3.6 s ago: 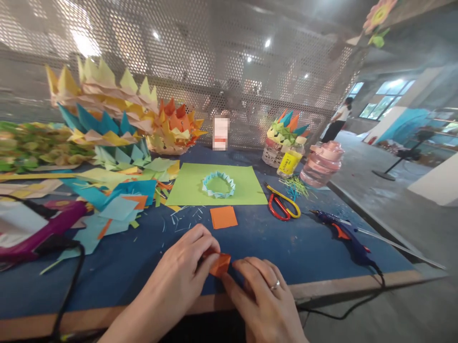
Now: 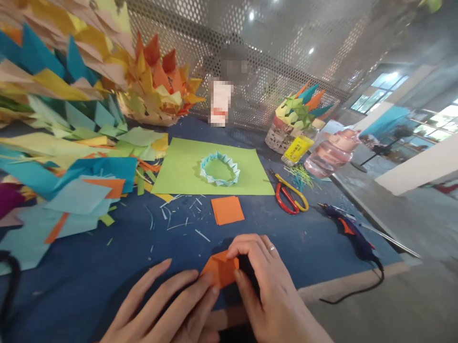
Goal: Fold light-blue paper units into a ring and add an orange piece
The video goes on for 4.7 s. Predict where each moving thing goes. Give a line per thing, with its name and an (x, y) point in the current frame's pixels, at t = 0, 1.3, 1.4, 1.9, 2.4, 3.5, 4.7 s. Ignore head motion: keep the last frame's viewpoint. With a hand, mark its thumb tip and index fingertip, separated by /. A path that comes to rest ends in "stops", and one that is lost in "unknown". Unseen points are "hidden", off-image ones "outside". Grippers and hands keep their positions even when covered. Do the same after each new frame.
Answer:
folded orange paper piece: (220, 270) (192, 305) (193, 306) (198, 301) (202, 299) (206, 273) (206, 269)
left hand: (210, 317)/(219, 290) (172, 332)/(196, 292) (173, 326)/(199, 294) (171, 318)/(206, 300) (181, 299)/(200, 308) (197, 284)/(207, 288) (197, 276)/(208, 271)
right hand: (243, 268)/(232, 261) (209, 319)/(199, 298) (209, 321)/(199, 298) (217, 324)/(203, 311) (214, 325)/(202, 315) (224, 299)/(206, 277) (230, 290)/(211, 280)

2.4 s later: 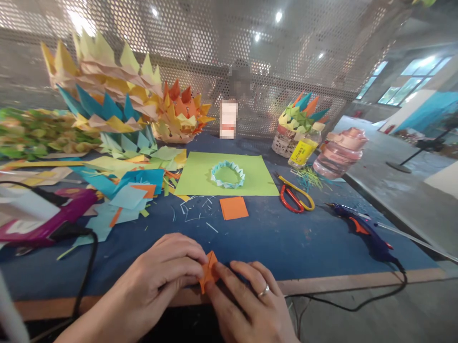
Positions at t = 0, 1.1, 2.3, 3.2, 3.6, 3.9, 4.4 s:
folded orange paper piece: (209, 272) (212, 253) (213, 250) (212, 251) (211, 260) stops
left hand: (193, 267)/(207, 277) (205, 259)/(213, 264) (206, 255)/(215, 253) (203, 261)/(207, 260) (191, 266)/(209, 278) (198, 263)/(209, 282) (208, 262)/(212, 275)
right hand: (218, 294)/(209, 284) (226, 273)/(213, 257) (229, 264)/(216, 258) (232, 253)/(216, 245) (222, 256)/(218, 267) (221, 261)/(218, 266) (221, 259)/(220, 267)

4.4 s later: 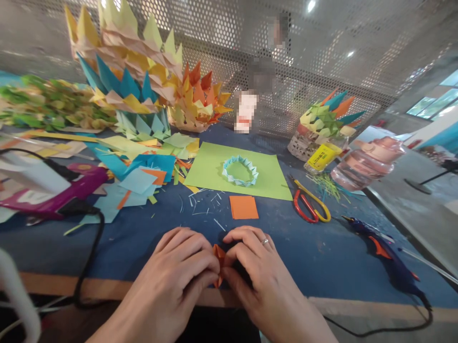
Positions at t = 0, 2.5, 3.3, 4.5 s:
folded orange paper piece: (218, 263) (217, 262) (214, 272) (220, 265)
left hand: (214, 264)/(217, 279) (198, 298)/(222, 287) (196, 310)/(218, 290) (214, 302)/(219, 273)
right hand: (229, 263)/(226, 271) (237, 257)/(227, 255) (223, 252)/(221, 253) (227, 283)/(222, 289)

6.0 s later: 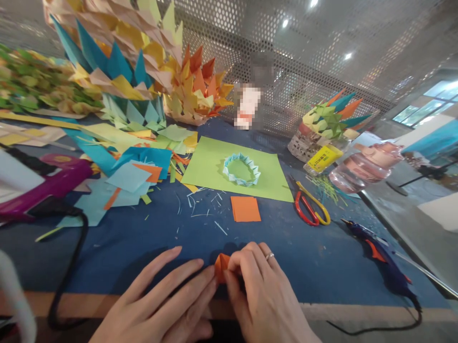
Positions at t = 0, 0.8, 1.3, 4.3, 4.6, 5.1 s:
folded orange paper piece: (222, 267) (223, 273) (225, 285) (232, 283) (230, 285) (234, 287)
left hand: (216, 315)/(222, 284) (215, 316)/(221, 285) (214, 322)/(221, 291) (225, 324)/(225, 286) (231, 328)/(229, 288) (222, 305)/(229, 292)
right hand: (237, 263)/(232, 278) (230, 258)/(223, 263) (233, 275)/(220, 280) (259, 287)/(248, 286) (251, 288)/(242, 295) (248, 287)/(244, 292)

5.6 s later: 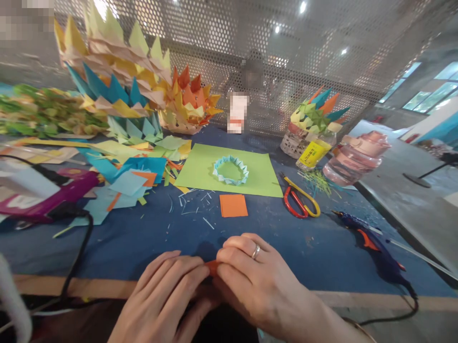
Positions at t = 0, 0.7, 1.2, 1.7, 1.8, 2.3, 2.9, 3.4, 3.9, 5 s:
folded orange paper piece: (212, 268) (215, 267) (216, 265) (214, 264) (214, 263) (213, 266) (217, 268) (224, 269) (223, 268) (227, 272)
left hand: (201, 283)/(211, 274) (201, 276)/(213, 275) (206, 273)/(213, 270) (205, 267)/(206, 278) (206, 265)/(209, 270) (205, 267)/(212, 263) (207, 295)/(219, 283) (217, 306)/(228, 281) (217, 307)/(230, 290) (213, 275)/(224, 278)
right hand: (220, 272)/(221, 276) (221, 275)/(218, 274) (225, 267)/(226, 272) (227, 261)/(225, 259) (225, 260)/(223, 256) (229, 262)/(218, 258) (230, 264)/(224, 263) (235, 277)/(224, 280) (232, 271)/(228, 286) (235, 285)/(237, 293)

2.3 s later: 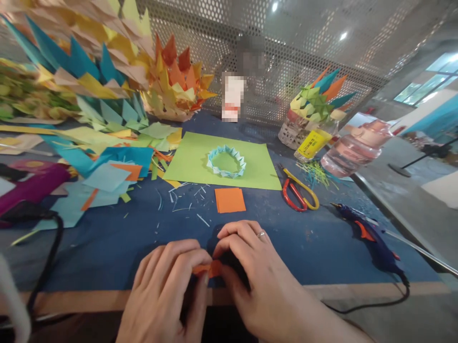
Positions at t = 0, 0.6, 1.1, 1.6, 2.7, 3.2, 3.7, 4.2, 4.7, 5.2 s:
folded orange paper piece: (210, 269) (215, 271) (222, 271) (222, 270) (226, 274) (227, 258) (224, 255) (223, 252) (225, 257) (223, 259)
left hand: (202, 270)/(209, 265) (204, 300)/(218, 288) (216, 311)/(228, 284) (215, 313)/(229, 293) (211, 278)/(223, 281) (215, 262)/(227, 257) (215, 263)/(222, 265) (215, 256)/(210, 267) (212, 250)/(213, 257) (199, 287)/(225, 263)
right hand: (228, 263)/(216, 260) (229, 265)/(223, 265) (235, 280)/(223, 284) (231, 274)/(227, 292) (235, 288)/(237, 296) (237, 269)/(236, 269) (236, 257)/(235, 268) (234, 256)/(236, 263) (242, 262)/(233, 247) (233, 245)/(236, 259)

